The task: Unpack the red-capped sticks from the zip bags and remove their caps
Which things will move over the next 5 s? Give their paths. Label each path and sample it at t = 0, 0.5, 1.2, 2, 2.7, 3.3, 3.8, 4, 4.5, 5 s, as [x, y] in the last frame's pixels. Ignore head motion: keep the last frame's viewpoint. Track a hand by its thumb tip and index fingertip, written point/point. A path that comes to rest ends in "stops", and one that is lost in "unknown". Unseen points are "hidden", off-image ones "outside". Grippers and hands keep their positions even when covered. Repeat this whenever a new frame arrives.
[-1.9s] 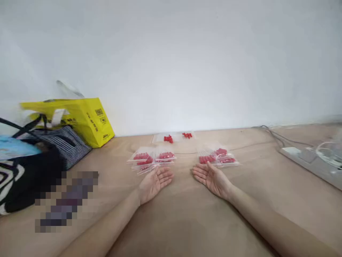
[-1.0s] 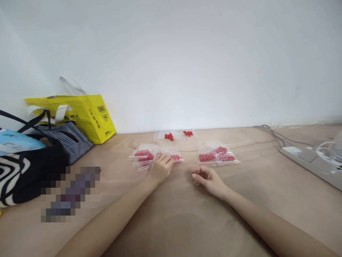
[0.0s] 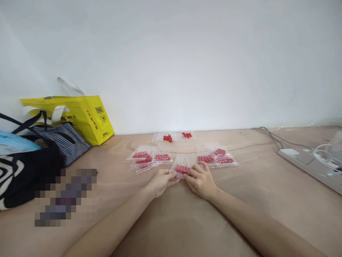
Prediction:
clear zip bag: [182, 166] [181, 165] [182, 164] [182, 165] [180, 170] [186, 177] [176, 177] [175, 177] stops
left hand: [180, 171]/[180, 175] [183, 171]/[181, 175] [175, 177]/[182, 178] [180, 178]/[181, 181] [182, 192]/[183, 174] [178, 188]/[182, 180] [173, 186]/[170, 183] [170, 185]/[167, 183] [169, 186]/[170, 175] [170, 185]/[171, 175]
right hand: [187, 176]/[185, 180] [183, 177]/[182, 177] [186, 174]/[185, 178] [184, 176]/[184, 180] [185, 179]/[183, 182] [200, 174]/[200, 176] [188, 175]/[186, 175] [188, 177]/[184, 176] [184, 187]/[182, 172] [182, 192]/[183, 180]

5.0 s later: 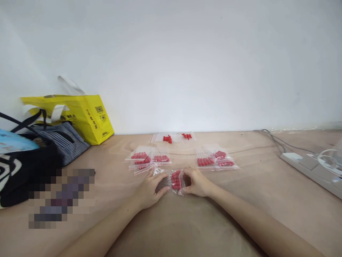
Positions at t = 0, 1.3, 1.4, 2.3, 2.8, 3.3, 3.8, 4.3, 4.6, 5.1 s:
bunch of red-capped sticks: hidden [194, 174] [194, 175] [190, 170] [189, 170] [189, 170] [188, 167] stops
bunch of red-capped sticks: hidden [167, 176] [167, 176] [167, 176] [167, 176] [167, 176] [168, 181] [173, 182] [191, 176] [198, 166]
left hand: [168, 188]/[170, 177] [158, 185]/[162, 177] [158, 184]/[163, 177] [160, 184]/[165, 180] [160, 185]/[165, 179] [162, 184]/[166, 180] stops
right hand: [180, 195]/[182, 182] [196, 179]/[196, 177] [195, 181]/[195, 176] [195, 177]/[191, 173] [187, 167]/[186, 161] [193, 169]/[190, 169] [175, 185]/[173, 180] [174, 187]/[173, 183] [195, 178]/[188, 175] [197, 167]/[195, 165]

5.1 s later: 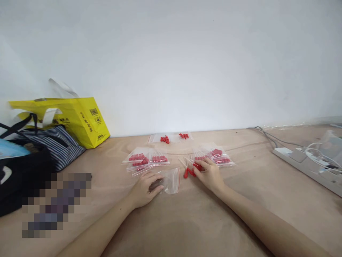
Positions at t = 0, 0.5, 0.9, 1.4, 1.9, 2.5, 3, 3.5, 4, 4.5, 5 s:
clear zip bag: [168, 181] [167, 181] [168, 182] [151, 181] [137, 186] stops
clear zip bag: [159, 156] [159, 156] [159, 156] [159, 156] [160, 156] [175, 168] [175, 167] [174, 166] [175, 167] [175, 168] [175, 170]
bunch of red-capped sticks: [196, 166] [192, 169] [191, 171] hidden hidden hidden hidden hidden hidden hidden hidden
left hand: [162, 186]/[165, 180] [163, 186]/[165, 180] [162, 186]/[165, 179] [149, 169]/[151, 167] [154, 158]/[154, 162] [173, 179]/[171, 184] [178, 183]/[179, 187] [178, 177]/[178, 181] [177, 178]/[176, 183] [176, 176]/[176, 181] [166, 172]/[169, 169]
right hand: [195, 166]/[193, 164] [184, 171]/[190, 174] [185, 175]/[182, 169] [182, 178]/[179, 171] [187, 177]/[184, 174] [186, 178]/[183, 170] [184, 177]/[180, 181] [184, 177]/[180, 178] [184, 177]/[183, 181] [184, 179]/[183, 184] [185, 180]/[183, 180]

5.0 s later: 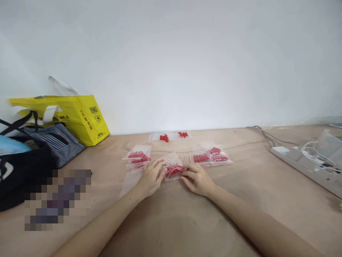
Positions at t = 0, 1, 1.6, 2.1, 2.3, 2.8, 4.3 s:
clear zip bag: [173, 167] [174, 162] [167, 186] [169, 185] stops
bunch of red-capped sticks: hidden hidden hidden hidden hidden [175, 182] [188, 175]
left hand: [165, 169]/[167, 167] [163, 173]/[166, 158] [160, 194]/[168, 181] [162, 189]/[168, 183] stops
right hand: [183, 177]/[181, 177] [187, 161]/[183, 157] [180, 179]/[173, 178] [175, 183]/[176, 175] [175, 182]/[181, 177] [174, 190]/[179, 179] [187, 177]/[188, 176]

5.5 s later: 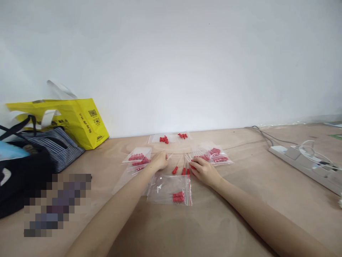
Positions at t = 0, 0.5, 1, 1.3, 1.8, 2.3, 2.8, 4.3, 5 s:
bunch of red-capped sticks: [176, 197] [176, 197] [176, 197] [176, 197] [176, 197] [176, 197] [176, 197] [181, 194] [211, 168]
single red-capped stick: [167, 158] [178, 168] [176, 169] [173, 169] [179, 169] [180, 169] [176, 170] stops
left hand: [167, 162]/[167, 160] [180, 164]/[180, 164] [175, 166]/[175, 166] [171, 168]/[169, 170] [179, 168]/[179, 167] [178, 169]/[177, 170] [167, 199]/[172, 185] [169, 201]/[175, 186] [168, 201]/[175, 189]
right hand: [192, 167]/[189, 168] [190, 173]/[189, 168] [194, 169]/[191, 164] [191, 168]/[192, 168] [194, 165]/[196, 167] [197, 164]/[198, 167] [191, 192]/[188, 189] [184, 202]/[185, 197] [215, 164]/[213, 163]

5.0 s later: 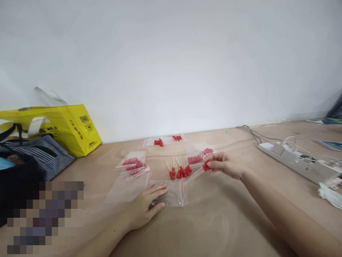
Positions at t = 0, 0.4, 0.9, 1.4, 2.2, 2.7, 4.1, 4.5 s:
clear zip bag: [171, 193] [172, 194] [171, 195] [172, 201] [186, 165] [234, 154] [229, 158] [229, 158]
bunch of red-capped sticks: [204, 168] [184, 161] [176, 169] [186, 167] stops
left hand: [163, 205]/[169, 192] [163, 205]/[169, 192] [163, 206]/[169, 193] [161, 190]/[166, 187] [166, 167]/[166, 167] [148, 176]/[149, 174] [130, 159]/[130, 163] [132, 172]/[138, 173]
right hand: [207, 165]/[205, 164] [183, 162]/[179, 161] [177, 174]/[176, 174] [182, 192]/[185, 186] [197, 158]/[201, 156] [242, 151]/[243, 149] [180, 183]/[179, 185] [179, 191]/[180, 192]

